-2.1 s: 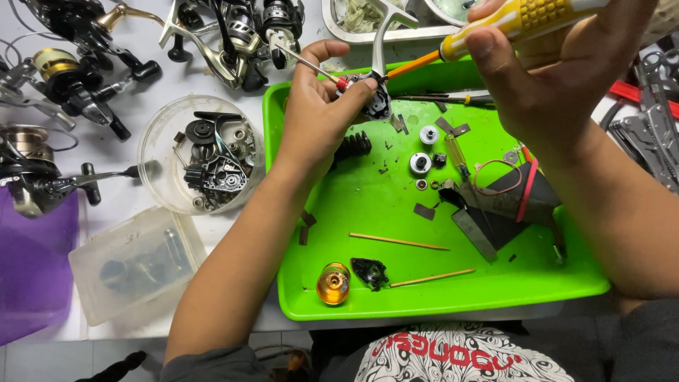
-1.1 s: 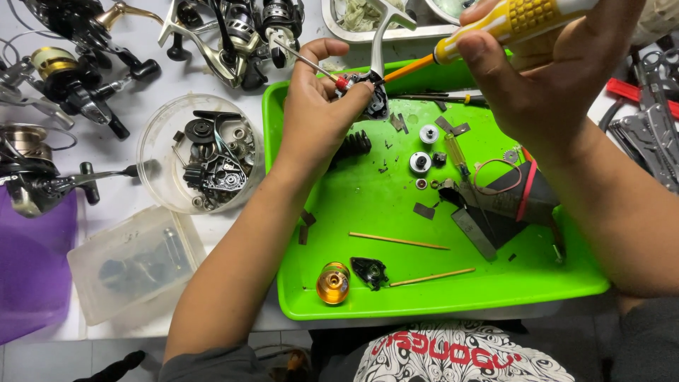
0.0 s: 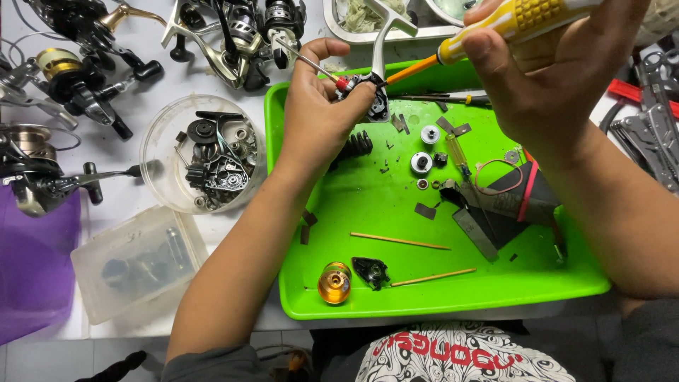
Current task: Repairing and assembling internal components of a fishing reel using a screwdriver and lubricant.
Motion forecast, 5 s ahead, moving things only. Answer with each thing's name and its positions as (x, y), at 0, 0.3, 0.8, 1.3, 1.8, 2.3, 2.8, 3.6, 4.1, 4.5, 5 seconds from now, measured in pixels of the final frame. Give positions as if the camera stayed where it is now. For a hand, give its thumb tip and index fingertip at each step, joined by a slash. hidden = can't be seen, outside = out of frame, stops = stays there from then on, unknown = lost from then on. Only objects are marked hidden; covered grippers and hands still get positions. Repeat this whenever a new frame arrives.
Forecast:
yellow and white screwdriver: (480, 35) (471, 43) (459, 49) (449, 57) (438, 58) (434, 63) (416, 47) (426, 62) (425, 62) (430, 54) (442, 47)
left hand: (366, 89)/(346, 54) (364, 89)/(346, 55) (367, 97)/(348, 54) (369, 99)/(348, 55) (373, 98)/(350, 57) (374, 99)/(349, 58) (382, 105)/(358, 62) stops
right hand: (476, 29)/outside (453, 65)/outside (456, 73)/outside (445, 81)/(527, 20) (458, 80)/(504, 12) (428, 93)/(492, 27) (443, 40)/outside (406, 97)/(435, 23) (442, 88)/(426, 19) (445, 69)/outside (421, 76)/outside

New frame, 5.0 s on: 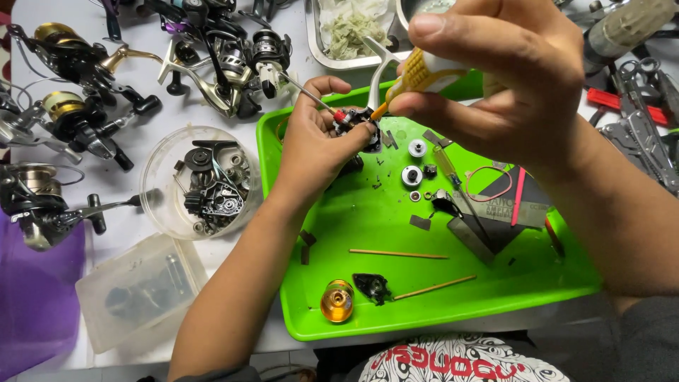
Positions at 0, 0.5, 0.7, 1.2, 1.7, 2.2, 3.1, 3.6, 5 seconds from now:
partly disassembled fishing reel body: (359, 121) (359, 119) (359, 120) (358, 118) (358, 120) (356, 118) (354, 116) (346, 110) (319, 88)
yellow and white screwdriver: (412, 81) (409, 80) (409, 84) (407, 81) (415, 86) (406, 87) (397, 94) (400, 97) (408, 94)
left hand: (371, 127)/(347, 90) (370, 126)/(348, 91) (371, 126)/(347, 91) (368, 125)/(346, 93) (368, 125)/(349, 95) (366, 124)/(348, 94) (365, 121)/(348, 97) (356, 110)/(334, 93) (325, 81)/(319, 81)
right hand: (395, 107)/(427, 31) (427, 97)/(427, 21) (390, 110)/(420, 41) (425, 86)/(420, 23) (396, 109)/(431, 46) (403, 108)/(416, 45) (406, 108)/(398, 50) (391, 123)/(406, 94) (405, 95)/(416, 85)

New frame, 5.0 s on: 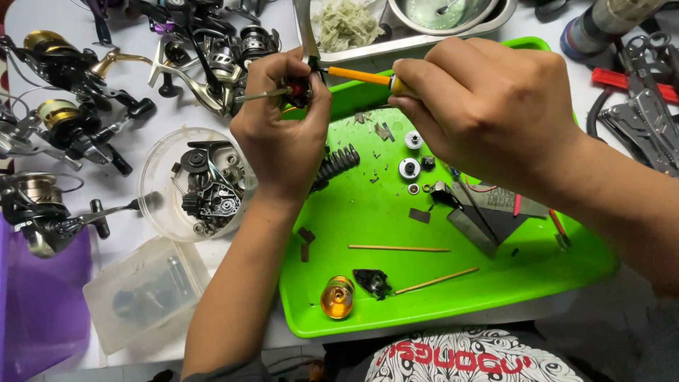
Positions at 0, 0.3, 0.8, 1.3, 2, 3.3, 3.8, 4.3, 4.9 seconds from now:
partly disassembled fishing reel body: (306, 83) (303, 89) (304, 77) (303, 77) (330, 83) (357, 85) (344, 81) (294, 72) (295, 74)
yellow and white screwdriver: (399, 84) (386, 84) (410, 64) (416, 51) (405, 55) (403, 61) (387, 72) (392, 79) (387, 88)
left hand: (312, 75)/(305, 75) (311, 79)/(306, 80) (309, 69)/(282, 68) (309, 74)/(278, 69) (339, 79)/(309, 70) (366, 107)/(328, 70) (347, 90)/(340, 53) (306, 68)/(289, 40) (304, 73)/(292, 38)
right hand: (396, 85)/(407, 74) (390, 98)/(387, 74) (397, 75)/(399, 59) (401, 66)/(401, 50) (384, 90)/(392, 53) (387, 100)/(388, 54) (375, 102)/(371, 63) (396, 94)/(388, 65) (387, 101)/(381, 78)

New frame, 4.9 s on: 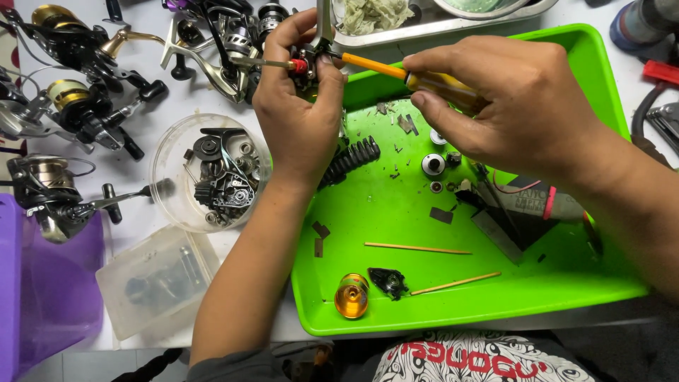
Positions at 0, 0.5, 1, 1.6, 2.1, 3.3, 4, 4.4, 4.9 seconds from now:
partly disassembled fishing reel body: (315, 62) (319, 61) (324, 64) (324, 63) (319, 62) (306, 69) (314, 76) (313, 76) (323, 78)
yellow and white screwdriver: (416, 80) (415, 77) (420, 78) (405, 70) (403, 69) (407, 89) (414, 91) (411, 93) (420, 92)
left hand: (324, 60)/(314, 20) (327, 64)/(317, 21) (333, 68)/(322, 21) (333, 68)/(323, 24) (332, 65)/(320, 23) (321, 65)/(308, 22) (321, 69)/(319, 26) (319, 69)/(314, 26) (328, 72)/(330, 30)
right hand: (414, 94)/(410, 69) (416, 91)/(406, 72) (417, 88)/(403, 73) (414, 64)/(401, 66) (423, 79)/(404, 62) (421, 86)/(420, 84) (403, 110)/(401, 85) (398, 103)/(398, 94) (416, 100)/(390, 82)

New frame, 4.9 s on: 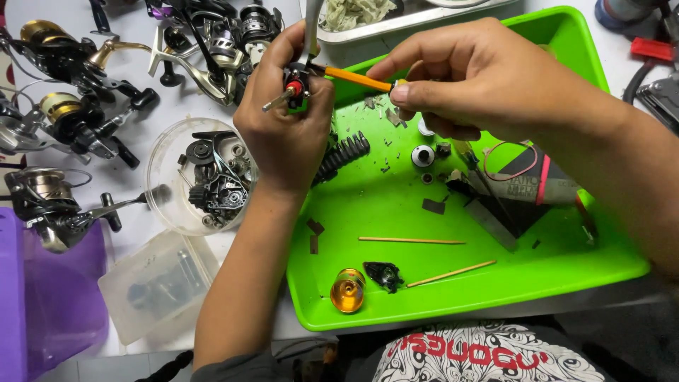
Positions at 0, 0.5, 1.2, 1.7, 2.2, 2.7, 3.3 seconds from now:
partly disassembled fishing reel body: (300, 81) (295, 76) (291, 73) (289, 71) (286, 75) (285, 75) (290, 79)
yellow and white screwdriver: (397, 89) (372, 76) (392, 82) (377, 71) (384, 86) (365, 79) (391, 85)
left hand: (306, 75)/(302, 33) (302, 70)/(295, 29) (303, 69)/(290, 25) (304, 73)/(287, 27) (299, 71)/(282, 27) (296, 71)/(279, 27) (301, 73)/(290, 28)
right hand: (393, 98)/(368, 81) (386, 95)/(368, 72) (387, 97)/(379, 67) (401, 75)/(378, 68) (379, 97)/(382, 77) (377, 101)/(361, 76) (381, 102)/(368, 75)

